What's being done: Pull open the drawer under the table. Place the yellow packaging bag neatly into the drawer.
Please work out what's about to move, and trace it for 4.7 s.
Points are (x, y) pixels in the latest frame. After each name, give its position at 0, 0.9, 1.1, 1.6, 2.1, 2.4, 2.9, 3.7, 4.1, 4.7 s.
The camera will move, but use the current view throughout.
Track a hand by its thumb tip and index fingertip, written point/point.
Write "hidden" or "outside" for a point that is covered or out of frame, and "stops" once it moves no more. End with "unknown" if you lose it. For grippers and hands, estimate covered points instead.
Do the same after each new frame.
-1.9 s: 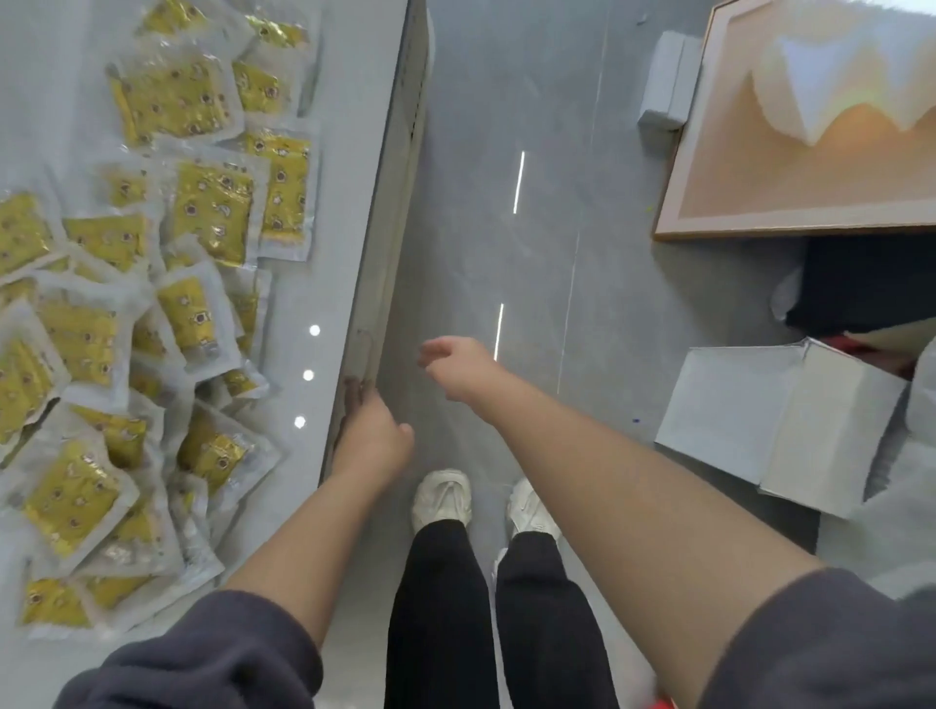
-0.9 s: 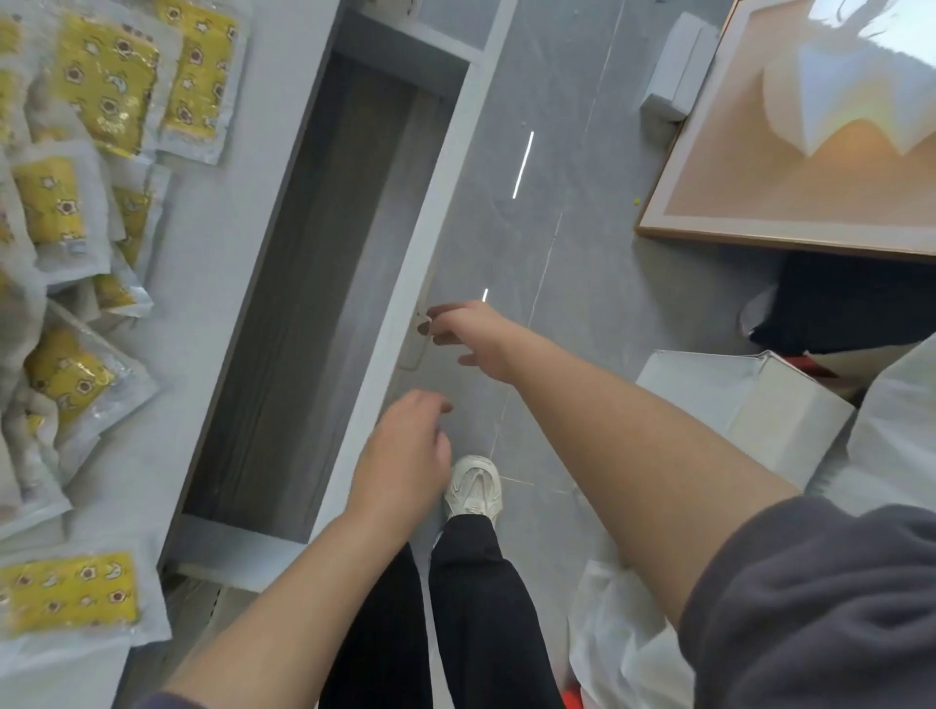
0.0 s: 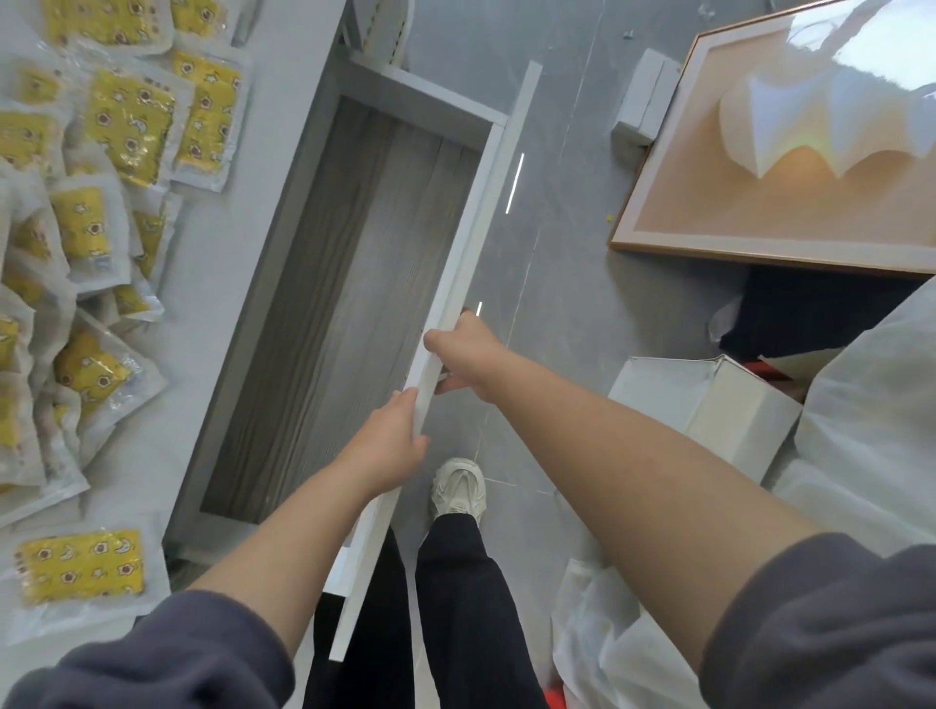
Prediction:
white drawer with wood-grain bottom: (366, 322) (342, 332) stops
yellow patterned packet: hidden hidden hidden outside outside outside (21, 370) (123, 337) (134, 337) (94, 342)
yellow patterned packet: (91, 370) (91, 370) (91, 370) (72, 365) (53, 359) (67, 334) (148, 367) (187, 355) (199, 345) (158, 349)
left hand: (421, 434)/(425, 405) (7, 352)/outside (22, 383)/outside (19, 414)/outside outside outside outside outside (4, 234)/outside outside
right hand: (426, 340)/(428, 330) (106, 322)/(113, 281) (74, 339)/(101, 308) outside/(47, 321) (53, 312)/(39, 344) (105, 290)/(93, 326) (143, 284)/(136, 324) (110, 330)/(116, 321) (106, 328)/(135, 308) (64, 333)/(84, 317)

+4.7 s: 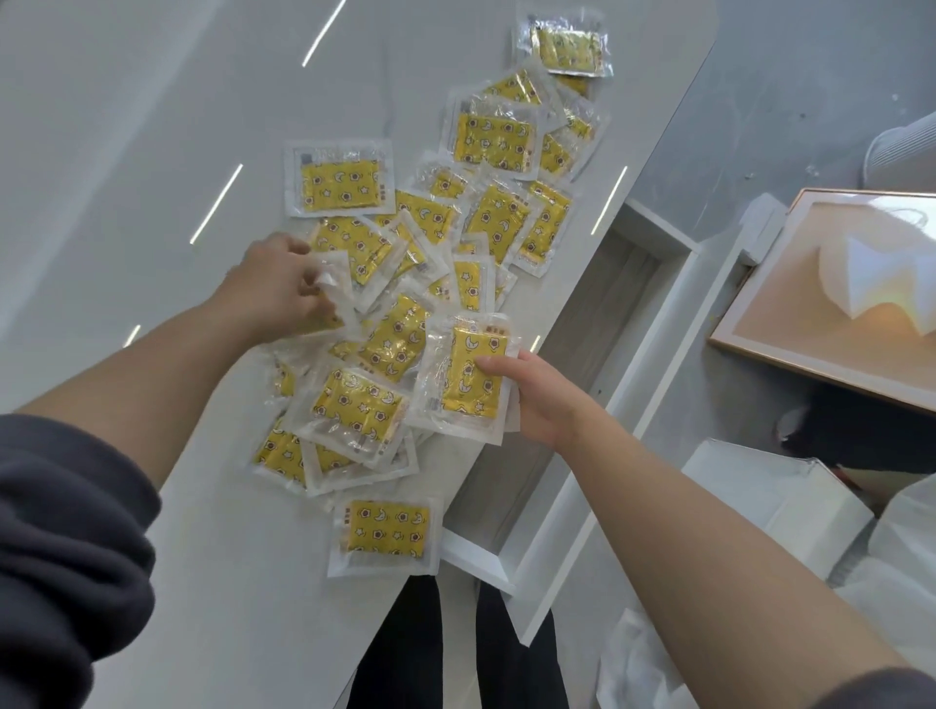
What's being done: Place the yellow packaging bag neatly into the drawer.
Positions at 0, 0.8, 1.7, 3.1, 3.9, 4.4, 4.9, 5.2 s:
yellow patterned packet: (471, 371) (573, 408) (528, 442) (516, 471) (539, 428) (526, 437) stops
yellow patterned packet: (502, 383) (597, 398) hidden hidden (538, 394) (536, 399) (537, 401) (540, 410)
yellow patterned packet: (319, 300) (512, 393) (491, 505) (499, 500) (493, 506) (491, 503) (483, 506) (483, 506)
left hand: (333, 302)/(321, 295) (521, 344)/(482, 309) (463, 497)/(432, 484) (486, 473)/(480, 455) (505, 407)/(501, 404) (484, 499)/(443, 482) (506, 485)/(479, 451) (518, 483)/(502, 463)
right hand: (471, 365)/(459, 351) (566, 392)/(545, 384) (530, 433)/(524, 420) (514, 439)/(515, 445) (533, 412)/(534, 410) (532, 418)/(540, 421) (542, 403)/(542, 368) (548, 408)/(544, 375)

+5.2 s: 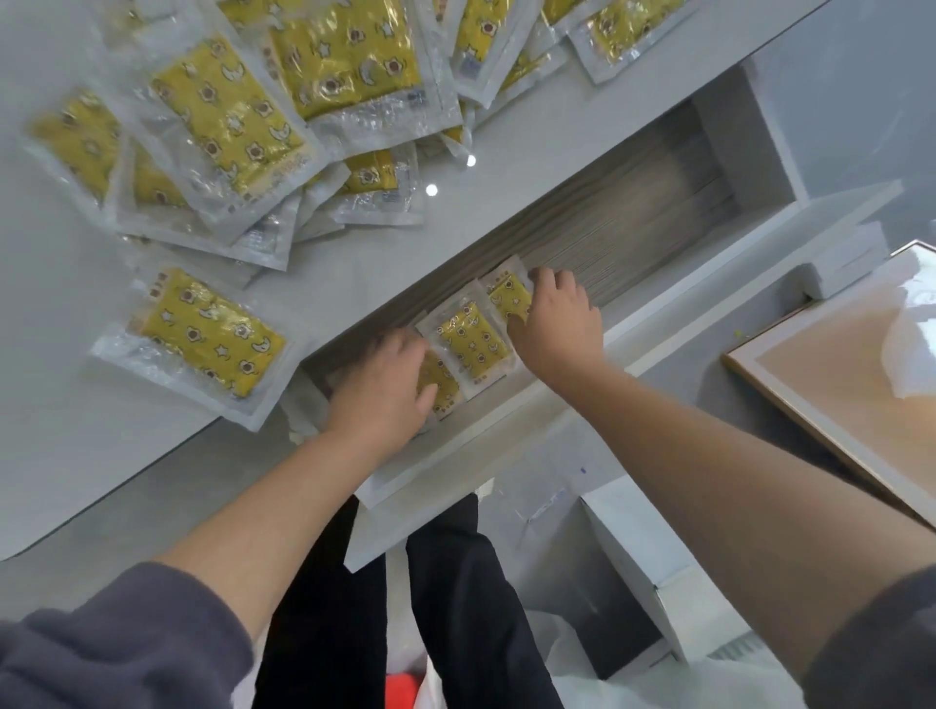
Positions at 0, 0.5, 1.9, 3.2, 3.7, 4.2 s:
yellow patterned packet: (209, 335) (239, 345) outside (452, 348) (493, 319) (563, 301)
yellow patterned packet: (348, 58) (348, 58) (330, 97) (575, 262) (590, 250) hidden
yellow patterned packet: hidden outside outside (501, 312) (544, 276) (603, 251)
left hand: (436, 380)/(429, 349) (232, 395)/(263, 316) outside (462, 303)/(432, 310) (492, 279)/(485, 286) (576, 257)/(551, 269)
right hand: (518, 312)/(533, 271) (348, 343)/(349, 319) (367, 55)/(348, 30) (585, 270)/(596, 269) (614, 249)/(610, 237) (609, 241)/(600, 244)

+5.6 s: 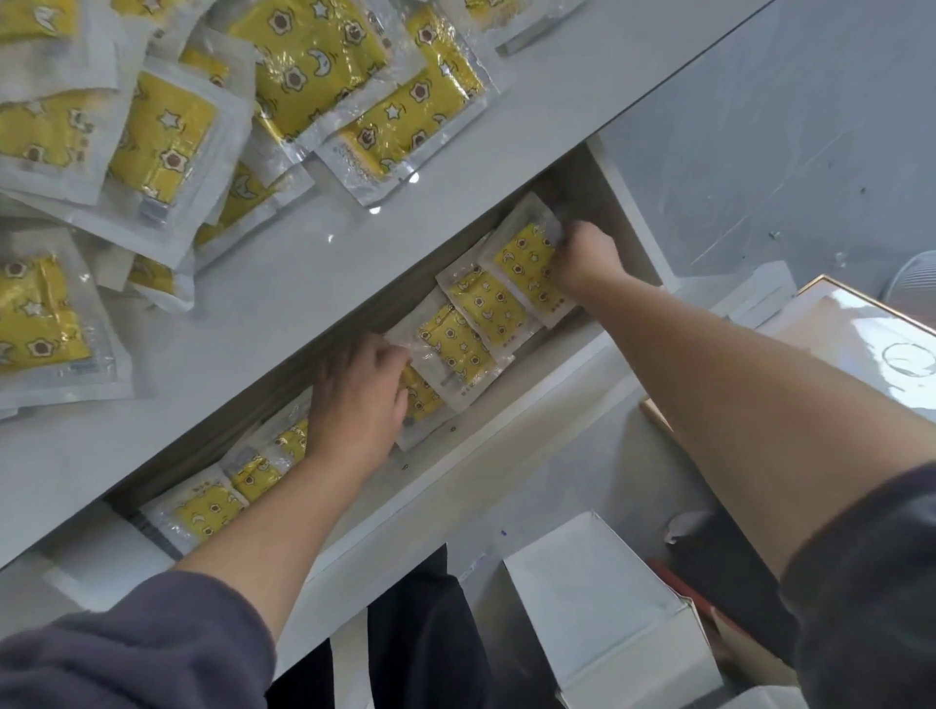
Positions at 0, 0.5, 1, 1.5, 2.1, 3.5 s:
yellow patterned packet: (409, 392) (411, 395) (283, 439) hidden hidden hidden
left hand: (395, 389)/(397, 358) (401, 404)/(418, 362) (119, 369)/(146, 336) outside outside outside
right hand: (568, 256)/(555, 240) (534, 329)/(532, 261) (296, 339)/(284, 322) outside outside outside

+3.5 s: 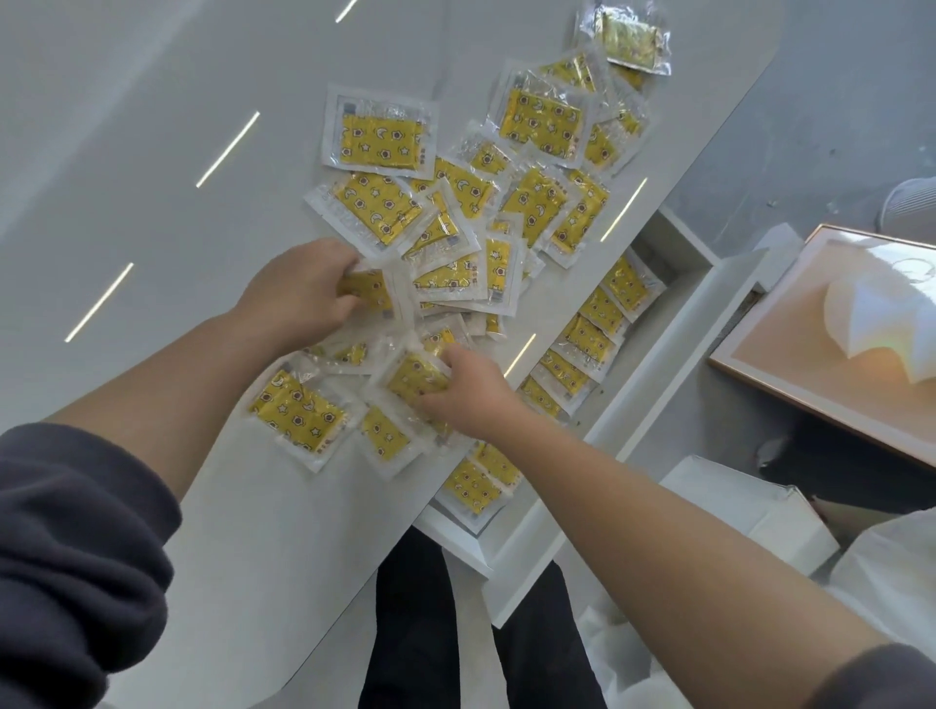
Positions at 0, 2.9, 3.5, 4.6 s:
yellow patterned packet: (369, 292) (584, 329) (580, 334) (571, 347)
yellow patterned packet: (420, 380) (646, 260) (636, 264) (639, 278)
left hand: (360, 295)/(346, 290) (575, 316)/(570, 311) (569, 322)/(563, 314) (561, 336)/(554, 329)
right hand: (420, 398)/(428, 377) (645, 263)/(650, 265) (649, 260)/(639, 256) (657, 271)/(641, 266)

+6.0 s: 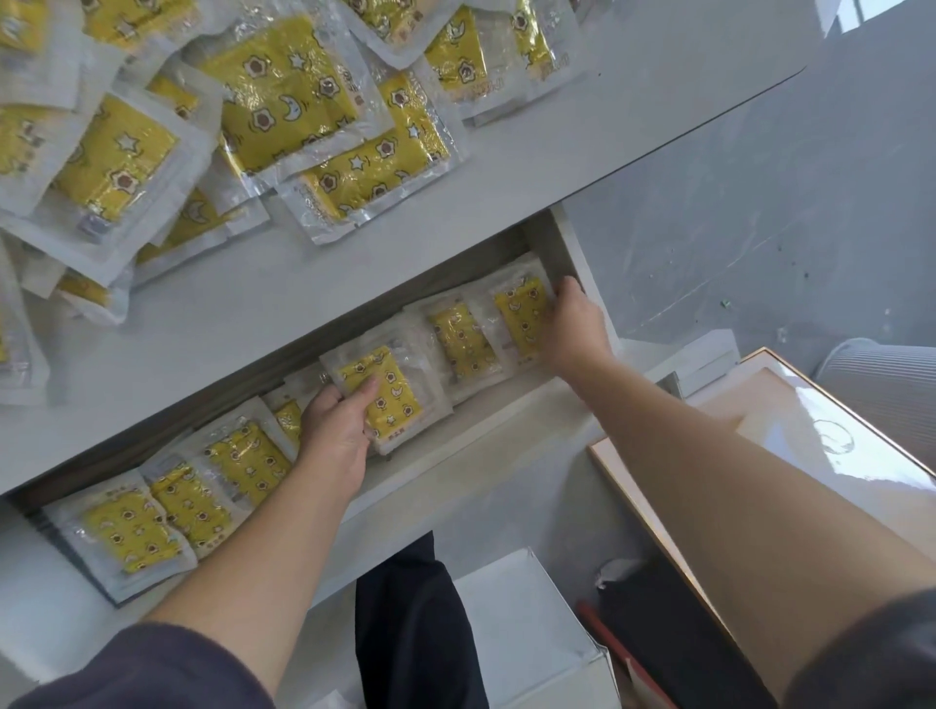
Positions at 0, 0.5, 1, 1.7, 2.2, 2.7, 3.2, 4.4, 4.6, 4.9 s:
yellow patterned packet: (385, 392) (390, 387) (282, 412) hidden hidden hidden hidden hidden hidden hidden
yellow patterned packet: hidden hidden outside outside outside outside outside (213, 461) (247, 431) (306, 409)
yellow patterned packet: hidden hidden hidden outside (48, 219) outside outside (391, 402) (375, 418) (461, 352)
yellow patterned packet: hidden hidden outside outside outside outside outside (368, 376) (354, 396) (449, 337)
left hand: (379, 381)/(377, 378) (378, 393)/(353, 408) (14, 157)/outside outside outside outside outside (228, 464)/(211, 461) (237, 443)/(232, 398) (271, 436)/(300, 376)
right hand: (559, 312)/(552, 291) (498, 348)/(490, 296) (255, 210)/(235, 206) (38, 165)/(46, 161) (41, 229)/(51, 212) outside outside (376, 388)/(420, 353) (368, 405)/(399, 373) (455, 341)/(475, 318)

